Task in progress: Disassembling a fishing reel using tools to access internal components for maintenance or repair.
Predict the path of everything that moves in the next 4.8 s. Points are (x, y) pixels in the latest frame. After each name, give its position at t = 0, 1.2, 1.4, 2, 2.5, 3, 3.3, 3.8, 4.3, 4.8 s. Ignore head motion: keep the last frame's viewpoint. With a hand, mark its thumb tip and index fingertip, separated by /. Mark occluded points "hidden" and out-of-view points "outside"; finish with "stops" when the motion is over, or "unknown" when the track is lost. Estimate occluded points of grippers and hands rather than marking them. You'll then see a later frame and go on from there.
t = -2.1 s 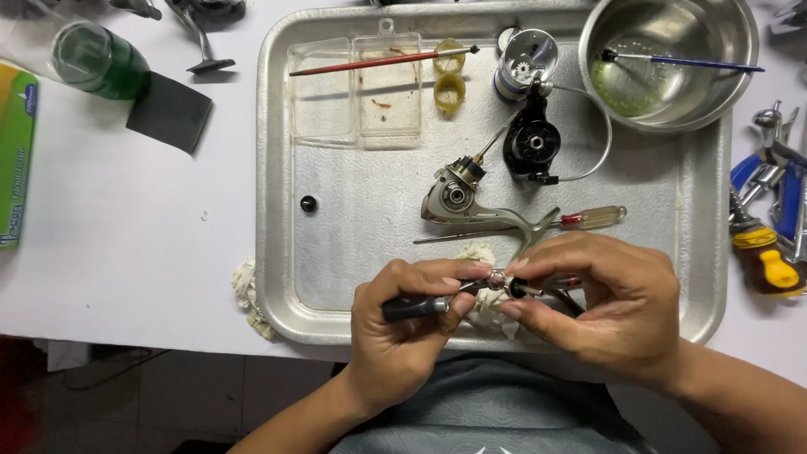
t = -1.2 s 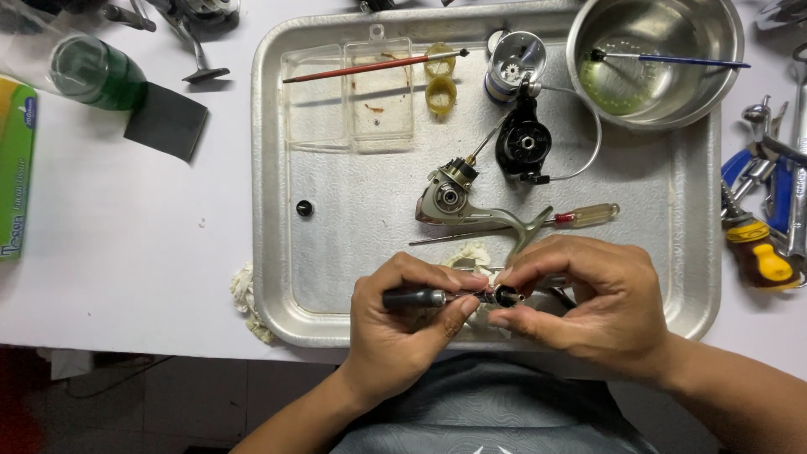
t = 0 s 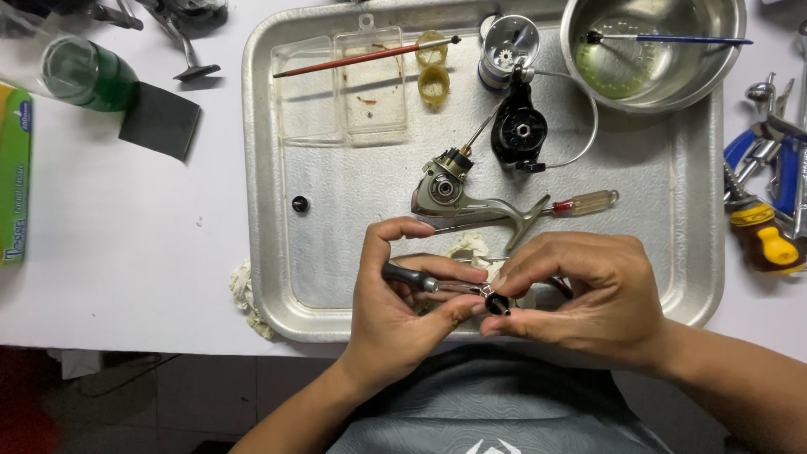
left hand: (485, 304)/(430, 239) (487, 301)/(432, 239) (481, 297)/(421, 241) (463, 294)/(400, 231) (451, 291)/(402, 232) (459, 298)/(410, 231) (470, 301)/(425, 236) (463, 285)/(421, 237) (462, 283)/(420, 234) (461, 280)/(416, 227)
right hand: (483, 335)/(501, 296) (487, 329)/(529, 281) (500, 293)/(498, 273) (500, 300)/(512, 272) (501, 297)/(507, 265) (498, 297)/(500, 270) (495, 319)/(503, 286) (484, 309)/(492, 295) (481, 300)/(488, 289) (488, 300)/(497, 284)

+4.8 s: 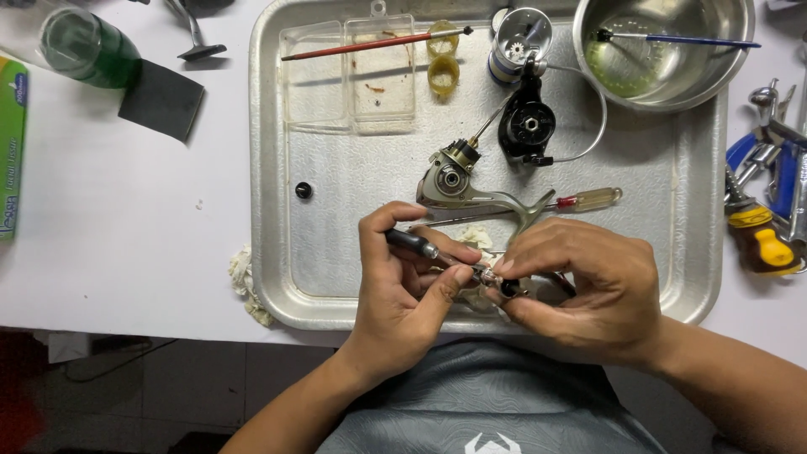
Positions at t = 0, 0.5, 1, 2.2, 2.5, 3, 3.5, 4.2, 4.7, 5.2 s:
reel crank handle with black knob: (450, 261) (429, 264) (432, 272) (442, 324) (438, 321) (425, 298) (420, 278) (278, 252) (306, 240) (315, 228)
crumpled white tissue: (494, 299) (494, 299) (494, 299) (494, 299) (494, 299) (494, 299) (494, 299) (494, 299) (494, 299) (459, 279)
left hand: (468, 270)/(425, 216) (449, 280)/(390, 220) (452, 289)/(401, 231) (473, 340)/(417, 321) (469, 336)/(412, 318) (440, 311)/(385, 274) (427, 285)/(391, 236) (264, 245)/(254, 242) (303, 242)/(286, 242) (307, 239)/(301, 246)
right hand: (495, 291)/(504, 274) (493, 282)/(496, 257) (486, 282)/(482, 261) (489, 288)/(492, 272) (485, 281)/(485, 266) (490, 283)/(497, 265) (489, 287)/(503, 269) (474, 296)/(479, 285) (471, 298)/(479, 292) (454, 312)/(467, 300)

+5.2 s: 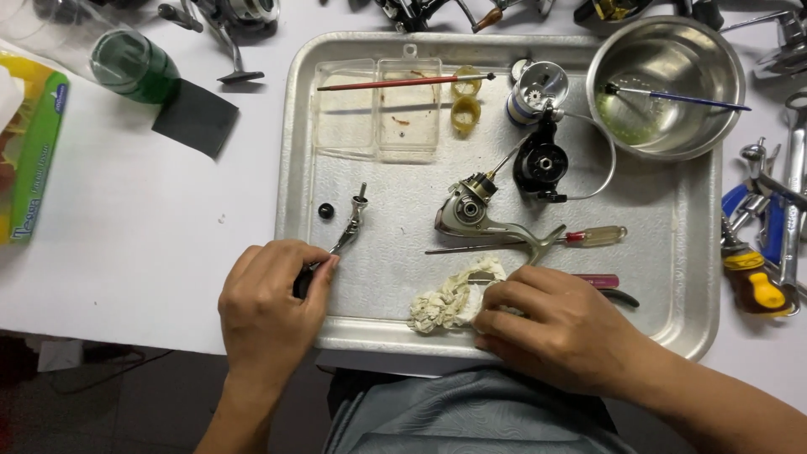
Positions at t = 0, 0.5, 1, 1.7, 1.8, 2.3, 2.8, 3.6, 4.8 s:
grey reel body with shaft: (475, 216) (475, 216) (474, 214) (472, 226) (466, 233) (500, 284) (497, 291) (485, 237) (479, 243)
crumpled white tissue: (479, 303) (527, 321) (545, 317) stops
left hand: (329, 256)/(323, 262) (377, 238)/(401, 241) (481, 224)/(447, 180) (468, 237)/(454, 207) (472, 245)/(475, 239) (476, 295)/(513, 262) (478, 323)/(510, 274) (458, 230)/(448, 228) (456, 229)/(444, 237)
right hand: (472, 335)/(483, 324) (573, 339)/(549, 338) (552, 271)/(563, 239) (530, 238)/(545, 233) (530, 238)/(546, 225) (547, 246)/(541, 224) (538, 252)/(528, 229) (547, 251)/(557, 233) (537, 261)/(546, 246)

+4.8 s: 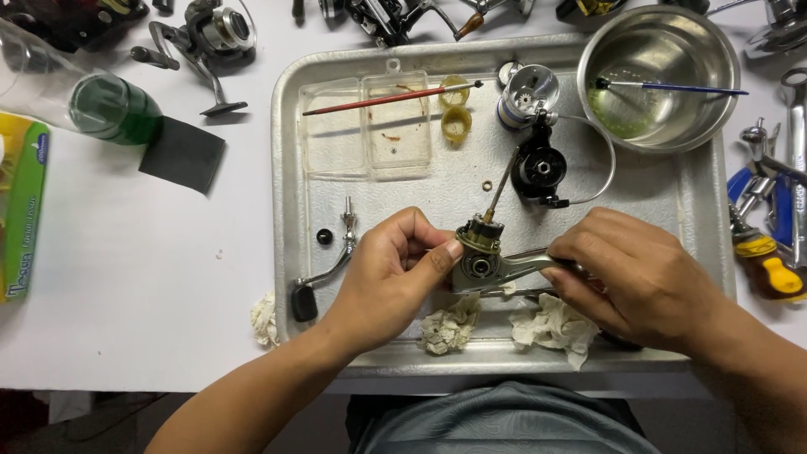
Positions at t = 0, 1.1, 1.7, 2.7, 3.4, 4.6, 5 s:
grey reel body with shaft: (483, 260) (486, 262) (490, 267) (492, 265) (499, 262) (483, 265) (512, 260)
left hand: (458, 248)/(446, 257) (453, 248)/(443, 257) (465, 264)/(451, 263) (462, 244)/(453, 255) (455, 236)/(458, 239) (440, 236)/(455, 251) (472, 248)/(471, 250)
right hand: (545, 274)/(552, 257) (550, 272)/(559, 258) (556, 277)/(562, 259) (558, 274)/(560, 261) (572, 271)/(570, 254) (560, 291)/(564, 273) (591, 258)/(593, 236)

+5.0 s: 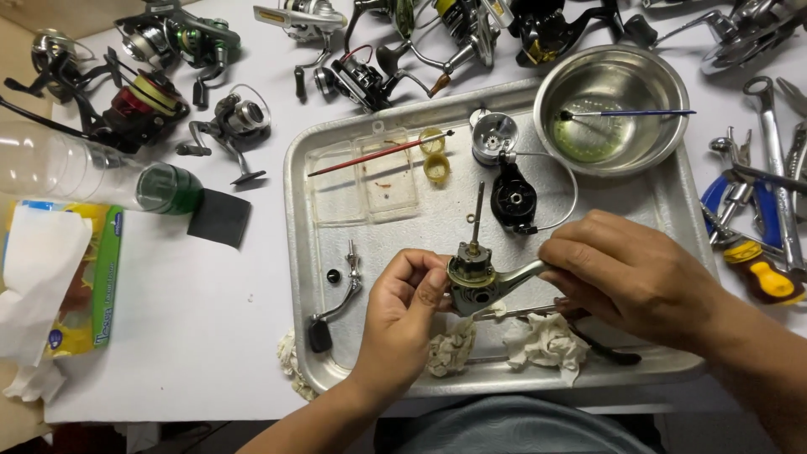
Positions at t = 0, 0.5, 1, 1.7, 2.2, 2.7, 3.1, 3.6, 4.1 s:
grey reel body with shaft: (477, 282) (509, 295) (510, 319) (425, 272) (417, 272) (410, 261) (371, 284) (374, 295) (319, 313)
stained twisted tissue: (451, 346) (451, 346) (451, 346) (451, 346) (451, 346) (451, 346) (451, 346) (451, 346) (434, 347)
left hand: (442, 274)/(445, 276) (466, 286)/(467, 294) (451, 299)/(469, 290) (405, 285)/(429, 233) (389, 296)/(425, 251) (384, 277)/(415, 242) (354, 304)/(367, 267) (359, 309)/(369, 275) (303, 331)/(316, 289)
right hand: (543, 276)/(543, 256) (570, 275)/(561, 258) (568, 288)/(557, 272) (617, 216)/(608, 194) (620, 212)/(609, 188) (608, 213)/(625, 217) (570, 238)/(568, 238) (551, 298)/(557, 293) (458, 324)/(466, 329)

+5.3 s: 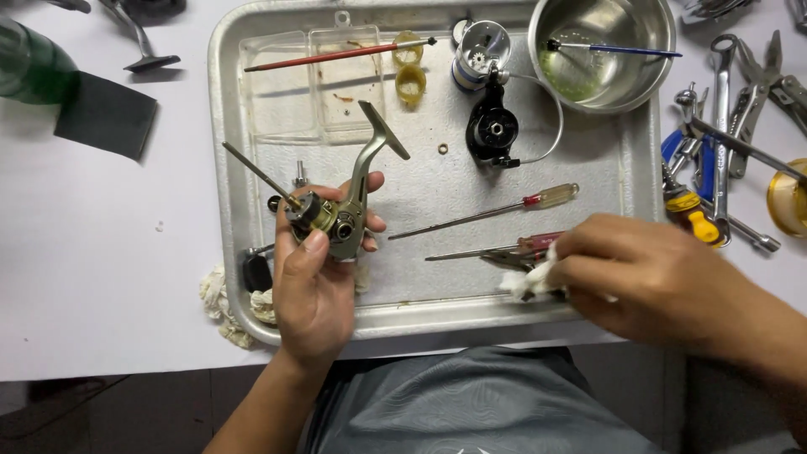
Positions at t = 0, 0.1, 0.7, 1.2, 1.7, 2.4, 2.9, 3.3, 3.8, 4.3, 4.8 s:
grey reel body with shaft: (339, 224) (338, 223) (348, 221) (346, 223) (343, 221) (351, 228) (347, 238) (358, 240) (357, 243) (361, 241) (366, 238)
long screwdriver with clear handle: (498, 211) (498, 211) (498, 211) (498, 211) (498, 211) (505, 211) (564, 222) (575, 241) (546, 261) (534, 253) (517, 241)
crumpled white tissue: (535, 279) (579, 242) (588, 223) (592, 257) stops
left hand: (323, 237)/(334, 201) (324, 235)/(332, 201) (335, 233)/(342, 199) (334, 237)/(341, 201) (331, 235)/(339, 200) (336, 238)/(351, 206) (330, 247)/(347, 215) (350, 258)/(355, 223) (362, 268)/(370, 223) (369, 262)/(374, 224) (381, 252)/(382, 220)
right hand: (565, 274)/(556, 278) (610, 250)/(602, 248) (553, 269)/(559, 254) (539, 288)/(519, 290) (550, 258)/(548, 245) (540, 208)/(541, 184) (625, 221)/(623, 207) (655, 260)/(636, 241) (616, 287)/(601, 264) (604, 273)/(587, 256) (578, 240)/(552, 269)

